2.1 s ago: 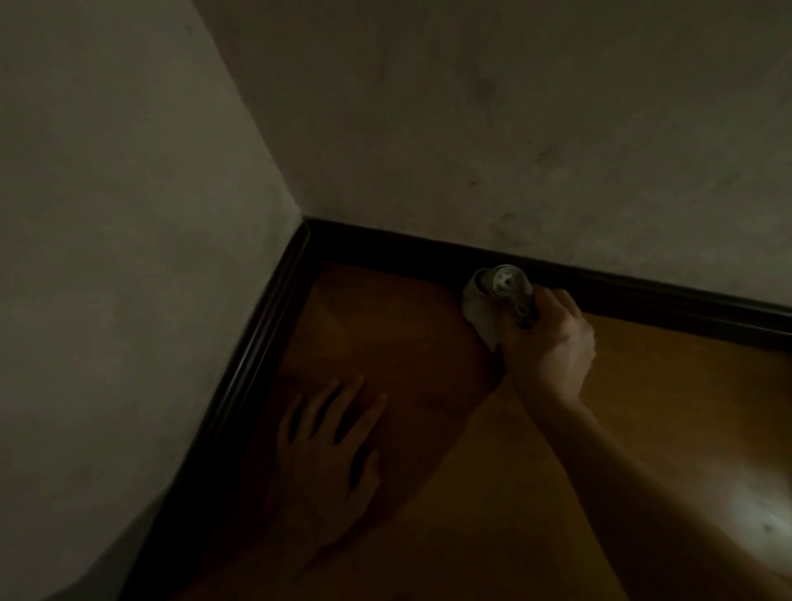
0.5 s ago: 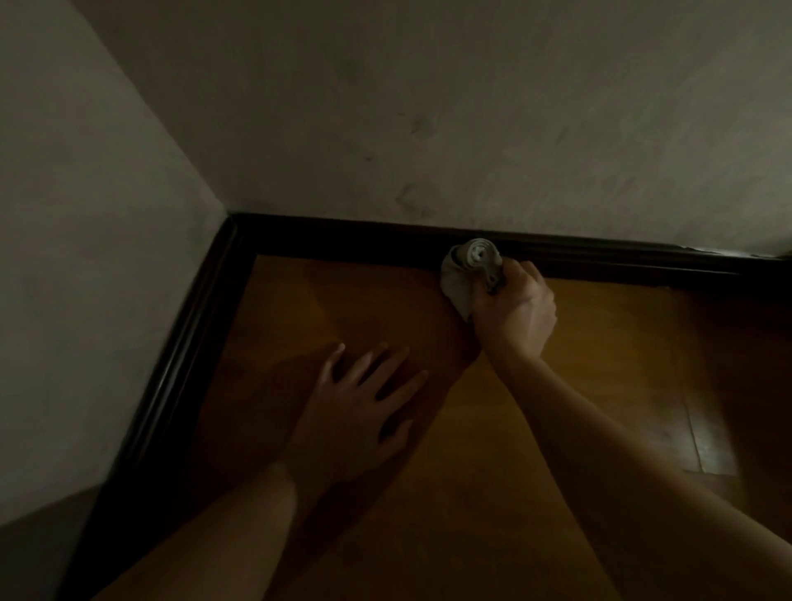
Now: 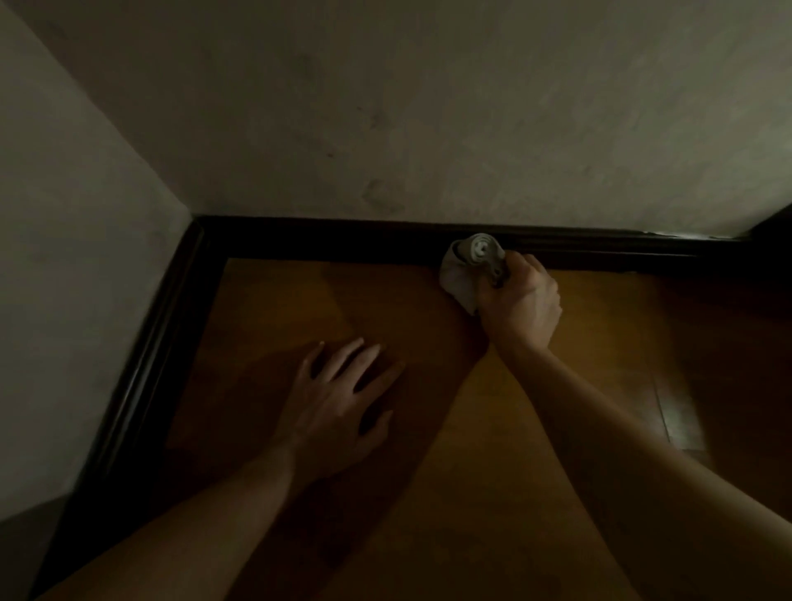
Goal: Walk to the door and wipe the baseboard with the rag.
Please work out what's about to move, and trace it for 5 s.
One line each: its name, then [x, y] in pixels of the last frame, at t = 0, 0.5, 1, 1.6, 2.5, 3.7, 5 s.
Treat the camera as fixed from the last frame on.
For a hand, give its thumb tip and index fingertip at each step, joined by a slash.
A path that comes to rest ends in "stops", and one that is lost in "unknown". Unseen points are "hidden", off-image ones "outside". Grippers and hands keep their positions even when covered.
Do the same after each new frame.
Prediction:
gray cleaning rag: [470, 269] [480, 269] [464, 268] [515, 270] [557, 272] [535, 271] [593, 274]
left hand: [387, 412]/[396, 365] [388, 409]/[397, 364] [382, 401]/[388, 357] [384, 397]/[386, 354] [385, 402]/[380, 361] [448, 371]/[439, 315] [523, 381]/[502, 333]
right hand: [484, 270]/[496, 275] [491, 270]/[502, 268] [476, 270]/[489, 276] [531, 271]/[540, 275] [575, 274]/[583, 271] [550, 271]/[558, 273] [611, 273]/[615, 277]

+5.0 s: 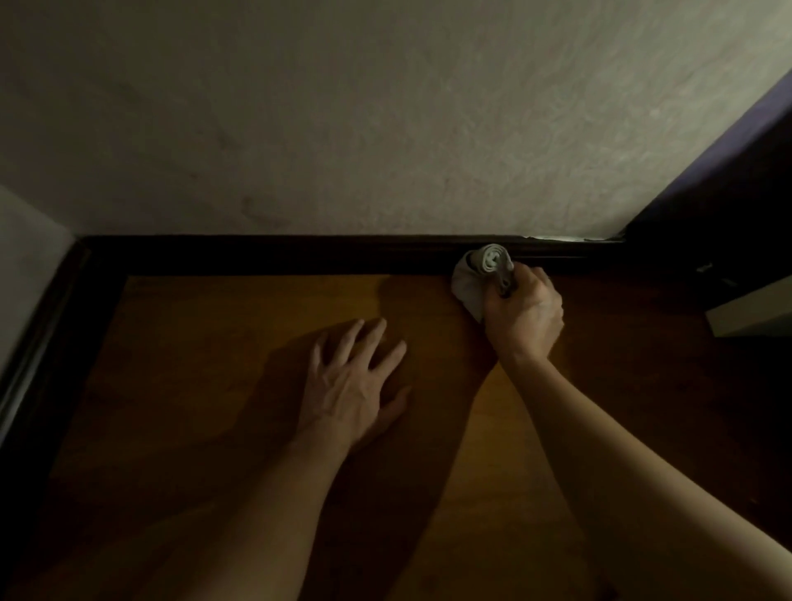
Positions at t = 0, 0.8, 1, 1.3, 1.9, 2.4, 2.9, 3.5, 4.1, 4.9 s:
gray cleaning rag: [480, 278] [504, 278] [518, 278] [457, 278] [438, 277] [494, 277] [540, 277] [514, 277] [516, 277] [558, 276]
left hand: [411, 386]/[401, 339] [409, 388]/[408, 332] [409, 387]/[406, 333] [406, 385]/[398, 344] [405, 382]/[398, 344] [405, 385]/[402, 334] [406, 383]/[405, 332] [407, 383]/[406, 332] [411, 379]/[407, 334] [426, 379]/[427, 328]
right hand: [494, 276]/[501, 280] [519, 277]/[524, 282] [531, 274]/[535, 284] [464, 277]/[477, 283] [445, 273]/[457, 276] [506, 273]/[512, 280] [553, 277]/[561, 276] [528, 272]/[531, 275] [530, 274]/[536, 277] [574, 273]/[571, 275]

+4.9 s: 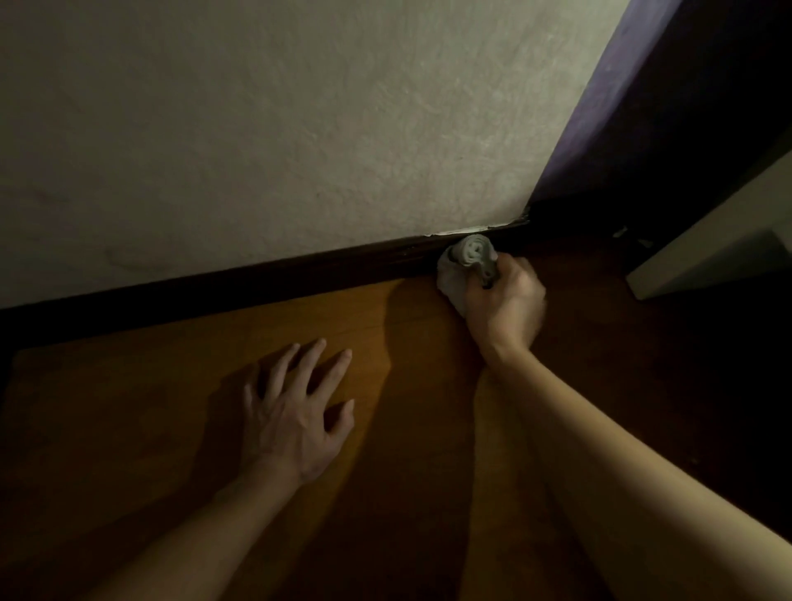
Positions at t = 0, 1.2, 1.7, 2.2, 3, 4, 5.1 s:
gray cleaning rag: [465, 270] [473, 268] [465, 267] [542, 272] [287, 94] hidden hidden
left hand: [351, 401]/[345, 347] [352, 401]/[347, 347] [350, 401]/[345, 348] [354, 397]/[344, 343] [147, 300]/[95, 191] unknown
right hand: [475, 266]/[481, 266] [485, 266]/[486, 268] [477, 266]/[481, 268] [549, 267]/[555, 261] [271, 51]/[305, 118] unknown

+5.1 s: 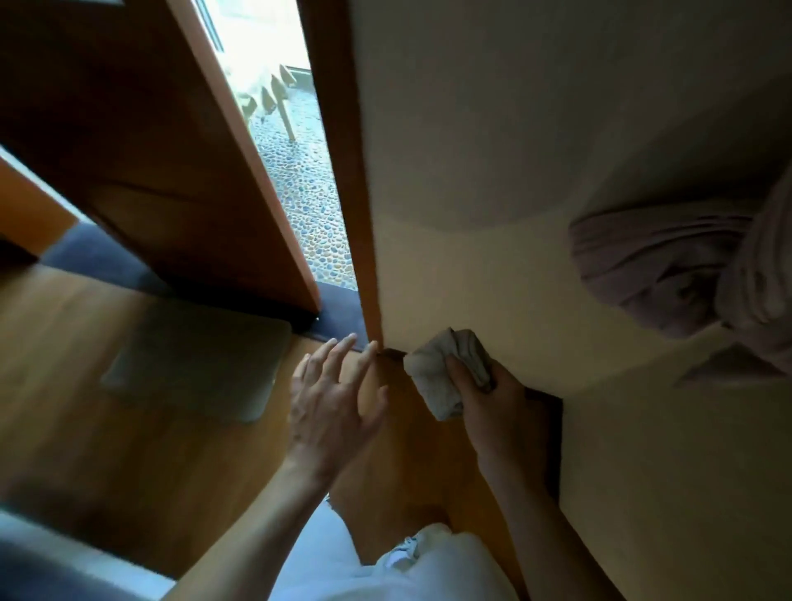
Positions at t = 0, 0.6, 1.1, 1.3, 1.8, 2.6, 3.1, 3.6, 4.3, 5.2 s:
gray cleaning rag: [445, 371] [169, 342] [15, 313] outside outside outside outside outside outside outside
left hand: [384, 391]/[371, 349] [94, 381]/[99, 357] outside outside outside outside outside outside outside outside
right hand: [448, 361]/[456, 349] [160, 332]/[180, 338] [6, 304]/[22, 308] outside outside outside outside outside outside outside

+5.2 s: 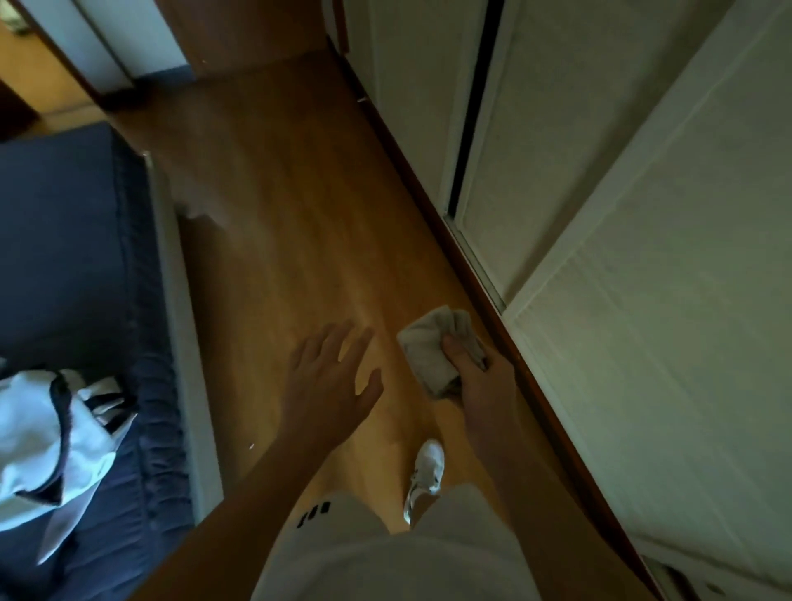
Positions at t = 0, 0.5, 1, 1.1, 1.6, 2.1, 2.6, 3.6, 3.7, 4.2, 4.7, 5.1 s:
gray cleaning rag: [439, 351] [397, 237] [308, 127] [289, 106] [261, 44] outside outside outside outside outside outside outside
left hand: [374, 370]/[362, 335] [351, 266]/[334, 245] [268, 151]/[258, 142] [254, 129]/[244, 123] [234, 65]/[226, 65] outside outside outside outside outside outside outside
right hand: [442, 339]/[442, 334] [396, 230]/[394, 229] [303, 115]/[308, 126] [285, 89]/[292, 107] [257, 25]/[264, 50] outside outside outside outside outside outside outside

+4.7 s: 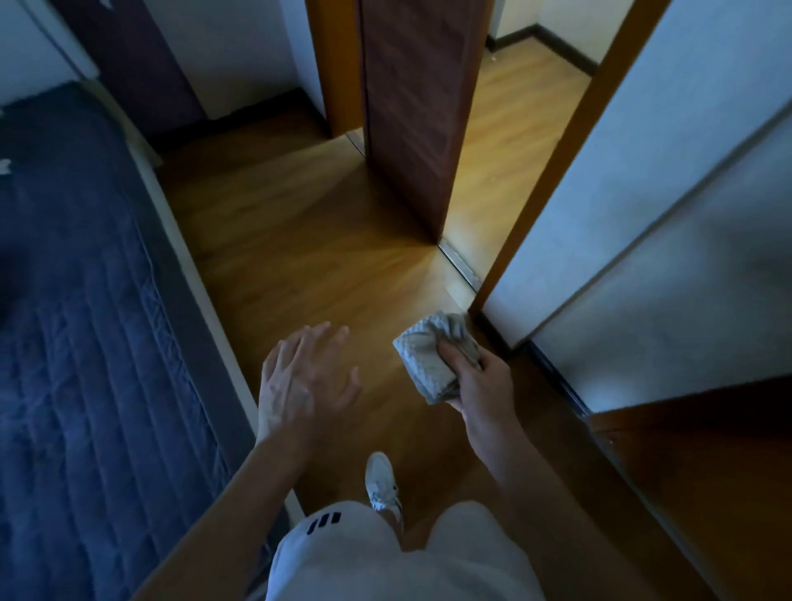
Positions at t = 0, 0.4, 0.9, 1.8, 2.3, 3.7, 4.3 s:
gray cleaning rag: [436, 354] [383, 248] [356, 116] [223, 10] outside outside [257, 66]
left hand: [351, 368]/[339, 331] [320, 265]/[307, 242] [314, 145]/[299, 131] [192, 35]/[180, 29] [163, 4]/outside outside [249, 68]/[253, 59]
right hand: [436, 345]/[438, 341] [385, 242]/[386, 240] [355, 106]/[356, 114] outside/[229, 16] outside outside [256, 65]/[260, 71]

